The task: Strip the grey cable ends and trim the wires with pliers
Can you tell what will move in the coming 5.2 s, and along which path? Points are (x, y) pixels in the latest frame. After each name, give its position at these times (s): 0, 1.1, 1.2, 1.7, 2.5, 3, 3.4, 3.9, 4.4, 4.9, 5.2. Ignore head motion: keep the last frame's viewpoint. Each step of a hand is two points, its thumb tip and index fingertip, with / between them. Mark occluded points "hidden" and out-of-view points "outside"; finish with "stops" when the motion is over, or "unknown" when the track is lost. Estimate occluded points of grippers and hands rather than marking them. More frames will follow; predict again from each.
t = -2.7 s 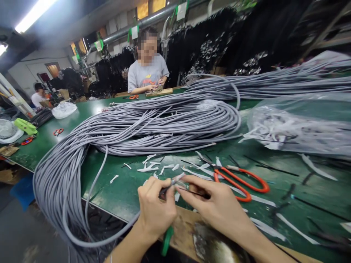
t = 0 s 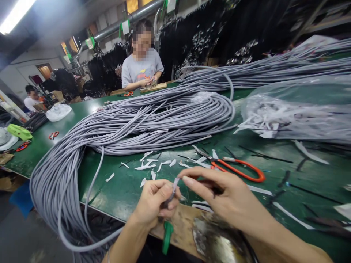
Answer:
grey cable: (173, 191) (172, 196) (173, 192) (171, 186) (170, 175) (172, 180) (177, 183) (176, 204) (174, 184) (178, 194) (174, 186)
thin dark stripping tool: (214, 193) (207, 203) (206, 204) (201, 209) (217, 183) (197, 188) (209, 189) (176, 197) (211, 188) (209, 190) (207, 191)
left hand: (173, 185)/(175, 198) (168, 179)/(168, 184) (173, 187)/(178, 188) (174, 180)/(181, 190) (175, 176)/(176, 173) (173, 181)/(169, 170) (178, 186)/(173, 171) (186, 207)/(183, 193) (174, 185)/(184, 191) (183, 195)/(186, 194) (176, 185)/(184, 190)
right hand: (180, 178)/(179, 187) (176, 184)/(178, 193) (176, 186)/(177, 194) (180, 184)/(181, 197) (181, 168)/(183, 179) (171, 182)/(169, 191) (178, 177)/(174, 176) (177, 194)/(195, 205) (176, 178)/(181, 192) (177, 174)/(195, 198) (178, 176)/(203, 198)

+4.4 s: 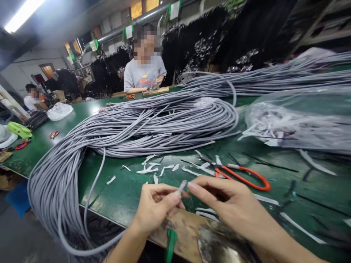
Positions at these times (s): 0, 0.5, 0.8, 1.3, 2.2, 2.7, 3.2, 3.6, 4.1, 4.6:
grey cable: (180, 190) (184, 200) (179, 191) (176, 187) (183, 194) (182, 191) (185, 198) (182, 196) (186, 188) (173, 181)
thin dark stripping tool: (219, 196) (217, 198) (216, 199) (203, 192) (215, 194) (215, 197) (216, 198) (210, 200) (218, 180) (224, 197)
left hand: (181, 191)/(190, 197) (190, 201)/(192, 201) (181, 191)/(189, 196) (178, 186)/(186, 197) (182, 191)/(182, 209) (183, 190)/(188, 209) (184, 197)/(195, 210) (180, 198)/(189, 200) (179, 186)/(189, 186) (169, 179)/(176, 186)
right hand: (182, 184)/(186, 198) (184, 180)/(202, 205) (185, 182)/(211, 205) (171, 186)/(195, 201) (186, 186)/(177, 193) (180, 182)/(188, 199) (184, 185)/(181, 193) (185, 186)/(193, 198) (185, 173)/(201, 193) (188, 183)/(189, 193)

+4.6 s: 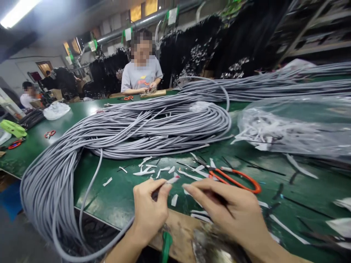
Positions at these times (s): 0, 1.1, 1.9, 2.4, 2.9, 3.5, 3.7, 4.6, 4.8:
grey cable: (169, 183) (175, 190) (173, 190) (156, 178) (154, 178) (157, 177) (158, 179) (170, 180) (165, 182)
orange-handled scissors: (229, 177) (229, 177) (229, 177) (229, 177) (210, 164) (185, 189) (185, 193) (203, 197) (202, 197)
thin dark stripping tool: (218, 199) (214, 227) (206, 213) (178, 197) (178, 197) (178, 197) hidden hidden hidden
left hand: (165, 181)/(172, 188) (170, 189)/(179, 194) (168, 189)/(180, 194) (155, 178)/(156, 170) (159, 177)/(164, 176) (165, 179)/(171, 180) (164, 177)/(168, 181) (178, 180)/(178, 178) (170, 175)/(172, 185)
right hand: (184, 185)/(184, 195) (187, 189)/(183, 202) (177, 190)/(185, 209) (187, 190)/(186, 184) (213, 166)/(208, 166) (185, 180)/(180, 182) (183, 185)/(188, 198) (172, 185)/(191, 193) (172, 186)/(190, 195)

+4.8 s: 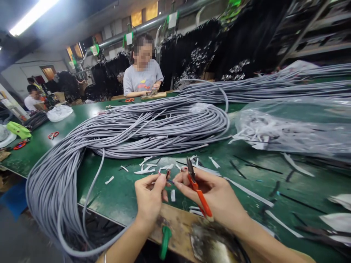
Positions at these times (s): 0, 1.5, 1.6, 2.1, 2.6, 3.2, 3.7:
grey cable: (165, 179) (165, 183) (165, 185) (164, 184) (164, 185) (174, 190) (157, 183)
orange-handled scissors: (197, 190) (194, 193) (193, 192) (191, 193) (192, 193) (206, 195) (187, 195)
left hand: (169, 172)/(172, 182) (170, 184)/(164, 179) (171, 183)/(164, 181) (170, 184)/(164, 182) (170, 184)/(169, 181) (176, 193)/(173, 198) (154, 186)/(161, 196)
right hand: (171, 182)/(188, 191) (171, 184)/(192, 196) (172, 183)/(191, 196) (169, 185)/(190, 199) (174, 183)/(189, 197) (180, 184)/(190, 191) (174, 186)/(182, 190)

